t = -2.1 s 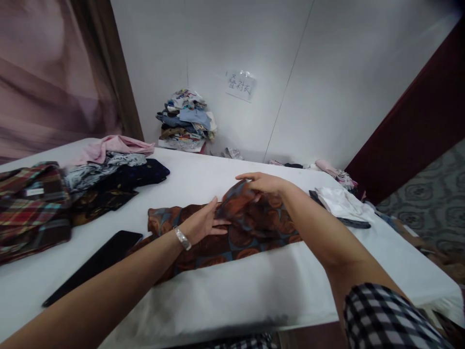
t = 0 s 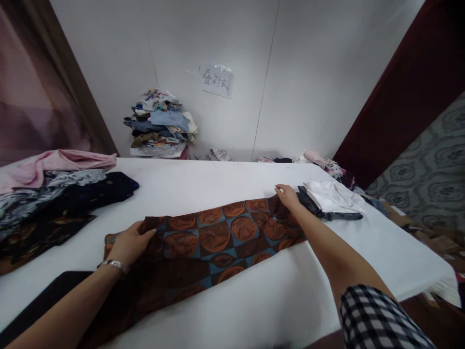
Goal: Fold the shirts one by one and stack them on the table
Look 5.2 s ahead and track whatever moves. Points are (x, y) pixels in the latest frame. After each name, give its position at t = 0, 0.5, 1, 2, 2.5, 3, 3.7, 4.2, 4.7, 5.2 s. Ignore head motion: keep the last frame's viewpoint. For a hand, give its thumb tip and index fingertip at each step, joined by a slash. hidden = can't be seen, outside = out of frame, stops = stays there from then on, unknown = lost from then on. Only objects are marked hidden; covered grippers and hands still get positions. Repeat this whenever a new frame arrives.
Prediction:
brown and blue patterned shirt: (211, 250) (210, 248) (213, 247) (240, 233) (249, 233) (266, 230) (257, 237) (249, 240) (248, 236) (245, 237)
right hand: (275, 190)/(273, 188) (249, 216)/(250, 206) (258, 212)/(261, 204) (217, 254)/(216, 237) (217, 253)/(214, 237) (252, 209)/(249, 202) (241, 221)/(251, 206) (243, 220)/(235, 213) (250, 207)/(250, 199) (253, 232)/(253, 221)

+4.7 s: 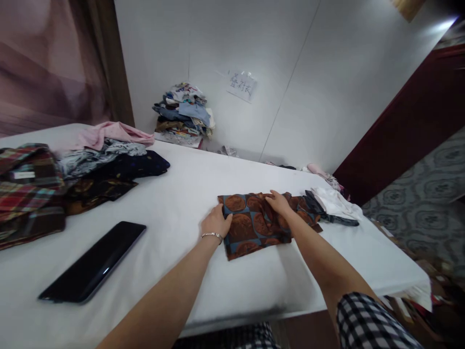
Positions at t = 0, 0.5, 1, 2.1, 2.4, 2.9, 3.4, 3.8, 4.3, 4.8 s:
brown and blue patterned shirt: (263, 221) (261, 221) (264, 220) (239, 226) (238, 229) (262, 226) (262, 223) (258, 224) stops
left hand: (230, 214)/(223, 206) (228, 215)/(223, 206) (227, 216)/(224, 206) (196, 212)/(191, 198) (205, 210)/(201, 198) (255, 209)/(252, 201) (243, 248)/(246, 244) (239, 245)/(243, 249) (235, 245)/(240, 249) (245, 249)/(243, 250)
right hand: (266, 199)/(265, 192) (268, 219)/(267, 210) (241, 209)/(242, 200) (218, 221)/(217, 209) (235, 206)/(225, 204) (271, 210)/(260, 212) (271, 217)/(265, 206) (266, 226)/(266, 206) (258, 226)/(258, 204) (271, 234)/(272, 221)

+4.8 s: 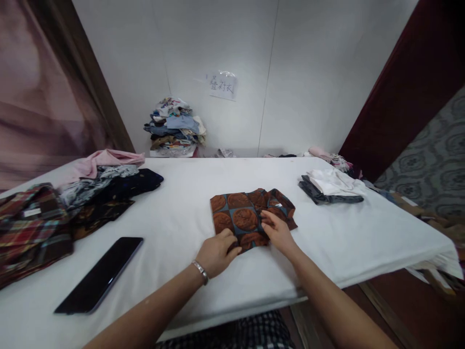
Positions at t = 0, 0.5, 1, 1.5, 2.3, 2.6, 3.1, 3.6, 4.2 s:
brown and blue patterned shirt: (248, 219) (250, 220) (249, 222) (249, 220) (244, 204) (240, 176) (236, 222) stops
left hand: (237, 245)/(236, 246) (241, 202)/(238, 197) (248, 199)/(249, 188) (247, 199)/(248, 190) (237, 175)/(236, 167) (220, 167)/(219, 155) (208, 247)/(212, 225) (211, 224)/(209, 217) (236, 213)/(236, 204)
right hand: (262, 226)/(263, 213) (268, 235)/(268, 239) (260, 234)/(263, 234) (257, 223)/(255, 228) (260, 202)/(261, 199) (260, 187)/(260, 183) (268, 241)/(258, 240) (260, 220)/(259, 210) (237, 214)/(237, 203)

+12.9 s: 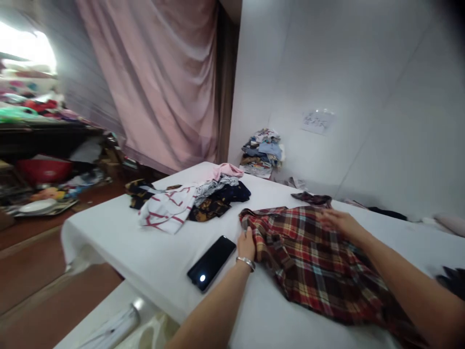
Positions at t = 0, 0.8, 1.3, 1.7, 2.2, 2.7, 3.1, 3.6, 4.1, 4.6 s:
red and brown plaid shirt: (320, 257) (299, 244) (310, 253) (319, 250) (312, 248) (311, 248) (320, 257) (321, 262) (314, 265) (329, 266)
right hand: (322, 214)/(320, 212) outside outside/(423, 344) outside (421, 312)/(399, 284) (365, 281)/(355, 267) outside outside (429, 303)/(427, 293) outside

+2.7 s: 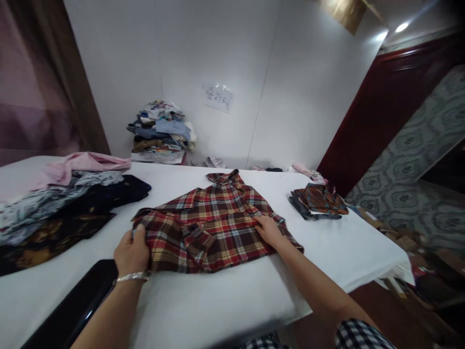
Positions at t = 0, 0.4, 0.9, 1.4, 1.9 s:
red and brown plaid shirt: (218, 223) (222, 228) (223, 232) (222, 236) (234, 230)
left hand: (142, 227)/(145, 236) (132, 229)/(131, 230) (211, 255)/(218, 237) (200, 283)/(205, 282) (209, 283)/(217, 280)
right hand: (257, 227)/(251, 220) (266, 273)/(264, 280) (282, 285)/(277, 300) (284, 220)/(284, 215) (298, 193)/(297, 193)

